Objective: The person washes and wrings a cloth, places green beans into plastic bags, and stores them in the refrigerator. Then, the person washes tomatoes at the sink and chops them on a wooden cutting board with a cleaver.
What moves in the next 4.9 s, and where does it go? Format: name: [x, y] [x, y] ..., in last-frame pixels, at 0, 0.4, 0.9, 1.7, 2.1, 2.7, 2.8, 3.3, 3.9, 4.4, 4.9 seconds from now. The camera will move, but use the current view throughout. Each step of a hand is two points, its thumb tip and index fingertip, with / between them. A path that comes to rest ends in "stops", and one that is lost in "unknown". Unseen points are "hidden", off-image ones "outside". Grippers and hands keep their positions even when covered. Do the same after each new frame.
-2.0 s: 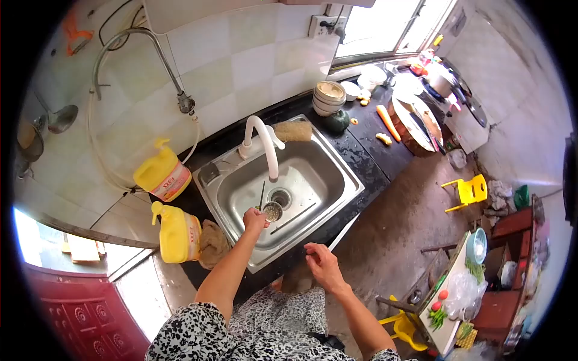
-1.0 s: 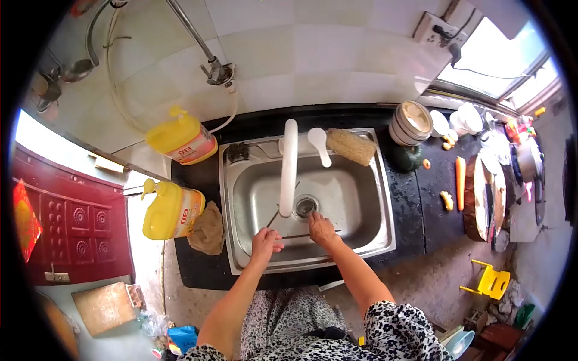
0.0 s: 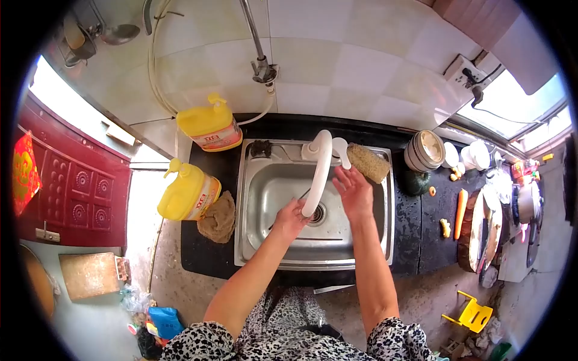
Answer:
brown cloth: [218, 218] [218, 218] [218, 225] [211, 247] [205, 227] [231, 251] [249, 258] [405, 228] [422, 208] [377, 261] [251, 253]
yellow detergent jug: [189, 194] [189, 194] [189, 194] [192, 189] [193, 162] [201, 155] stops
small carrot slice: [432, 191] [432, 191] [432, 191] [432, 191] [432, 191] [432, 191] [432, 191] [432, 191] [432, 191] [395, 192] [349, 192]
left hand: [295, 199]/[304, 201] [304, 206]/[300, 201] [230, 243]/[228, 229] [222, 267]/[210, 251] [210, 240]/[196, 224] [239, 266]/[231, 257] [259, 274]/[254, 265] [403, 241]/[410, 231] [422, 237]/[429, 222] [373, 280]/[378, 273] [248, 271]/[248, 262]
right hand: [355, 173]/[348, 166] [298, 196]/[285, 198] [286, 214]/[286, 214] [178, 218]/[154, 202] [183, 172]/[159, 155] [270, 282]/[266, 273] [282, 286]/[280, 278] [419, 265]/[428, 256] [440, 212]/[445, 205] [426, 219]/[427, 208] [397, 253]/[400, 249]

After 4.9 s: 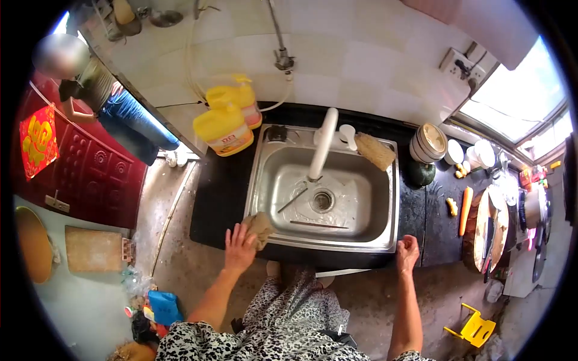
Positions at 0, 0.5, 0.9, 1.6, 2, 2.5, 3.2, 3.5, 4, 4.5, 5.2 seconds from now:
brown cloth: [258, 228] [209, 195] [307, 206] [304, 194] [320, 193] [302, 197] [306, 186] [303, 196] stops
small carrot slice: [355, 177] [308, 173] [281, 188] stops
left hand: [254, 245]/[254, 234] [201, 183]/[203, 177] [307, 193]/[312, 187] [307, 204]/[306, 196] [313, 198]/[315, 184] [288, 182]/[304, 185] [310, 169]/[312, 172] [288, 170]/[315, 172] [319, 177]/[313, 180] [303, 187]/[309, 187] [287, 184]/[291, 186]
right hand: [401, 241]/[404, 237] [306, 183]/[310, 179] [317, 192]/[318, 190] [312, 183]/[311, 181] [335, 192]/[329, 199] [312, 191]/[299, 191] [308, 196]/[312, 192] [310, 189]/[296, 191] [300, 202]/[305, 199] [309, 203]/[313, 186] [304, 193]/[297, 193]

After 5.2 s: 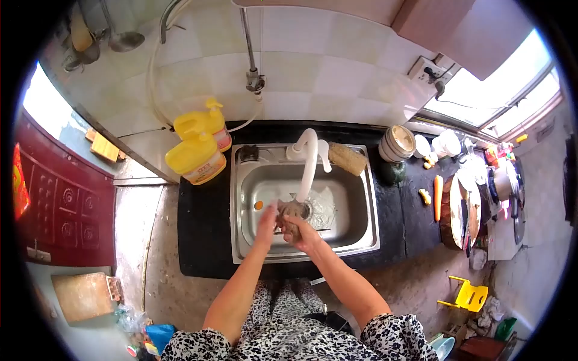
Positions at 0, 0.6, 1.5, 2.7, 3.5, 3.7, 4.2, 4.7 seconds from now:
brown cloth: [291, 217] [282, 230] [279, 232] [310, 242] [419, 242] [423, 234] [434, 225] [432, 224]
knobby ginger piece: [424, 196] [424, 196] [424, 196] [424, 196] [424, 196] [424, 196] [427, 196] [428, 168]
left hand: [270, 206]/[272, 205] [287, 198]/[284, 204] [268, 197]/[281, 212] [292, 232]/[296, 228] [376, 249]/[374, 245] [409, 232]/[407, 226] [425, 196]/[430, 193] [428, 172]/[431, 161]
right hand: [289, 213]/[281, 213] [274, 235]/[276, 238] [280, 228]/[270, 234] [330, 239]/[331, 237] [400, 247]/[410, 238] [408, 239]/[414, 229] [421, 226]/[428, 218] [421, 225]/[427, 217]

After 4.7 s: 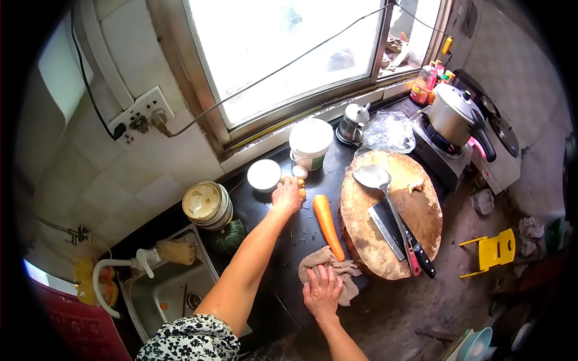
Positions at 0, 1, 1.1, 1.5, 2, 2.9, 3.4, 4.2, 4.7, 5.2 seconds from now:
brown cloth: [329, 273] [329, 272] [329, 272] [329, 271] [328, 271] [338, 277] [321, 261] [298, 287] [166, 358] [110, 310]
whole carrot: [328, 226] [328, 226] [328, 226] [328, 226] [328, 226] [328, 222] [259, 214] [255, 223] stops
knobby ginger piece: [299, 192] [275, 187] [272, 186] [282, 200] [308, 218] [263, 176] [263, 176] [263, 176] hidden hidden
small ginger pieces: [291, 182] [260, 167] [261, 177] stops
left hand: [298, 200]/[296, 182] [282, 185]/[275, 170] [311, 207]/[299, 196] [298, 212]/[293, 200] [297, 228]/[303, 215] [335, 225]/[311, 215] [258, 230]/[254, 211] [222, 316]/[224, 307] outside outside
right hand: [308, 284]/[311, 270] [307, 285]/[311, 272] [306, 286]/[311, 272] [307, 286]/[311, 272] [307, 285]/[310, 271] [307, 284]/[313, 271] [296, 277]/[294, 260] [286, 308]/[288, 294] outside [118, 323]/[112, 316]

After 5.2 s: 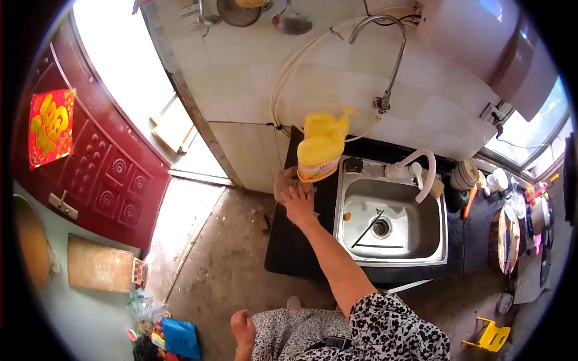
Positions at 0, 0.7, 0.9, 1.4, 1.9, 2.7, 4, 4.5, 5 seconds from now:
brown cloth: [291, 185] [398, 278] [449, 272] [408, 221] [402, 210] [394, 208] [394, 202] [395, 199] [391, 217]
left hand: [246, 316]/[247, 313] [330, 275]/[332, 273] [357, 270]/[358, 266] [399, 228]/[399, 216] [399, 207]/[398, 200] [393, 221]/[385, 198] [391, 208]/[394, 192] [399, 194]/[396, 184] [392, 200]/[393, 204]
right hand: [287, 204]/[282, 192] [409, 294]/[405, 286] [452, 279]/[451, 273] [418, 204]/[416, 200] [402, 211]/[402, 199] [405, 205]/[406, 201] [412, 200]/[416, 182] [408, 207]/[390, 204] [392, 215]/[386, 215]

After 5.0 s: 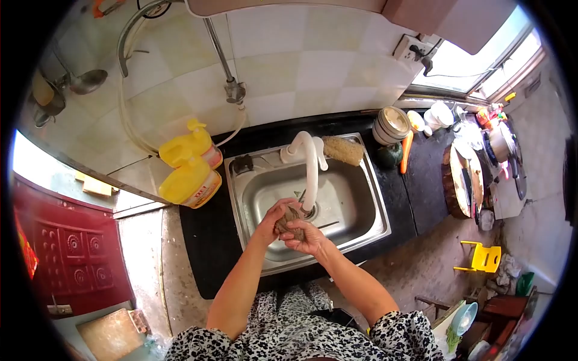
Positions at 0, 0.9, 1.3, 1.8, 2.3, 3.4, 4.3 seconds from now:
brown cloth: [290, 223] [277, 217] [285, 235] [287, 225] [207, 251] [84, 282] [69, 182]
left hand: [284, 204]/[291, 204] [260, 196]/[281, 201] [291, 206]/[290, 216] [289, 218]/[280, 211] [192, 255]/[200, 244] [86, 286]/[82, 285] [70, 180]/[73, 179]
right hand: [290, 221]/[285, 221] [276, 219]/[269, 224] [275, 239]/[278, 238] [291, 228]/[285, 211] [259, 239]/[255, 222] [85, 270]/[91, 279] [59, 173]/[66, 173]

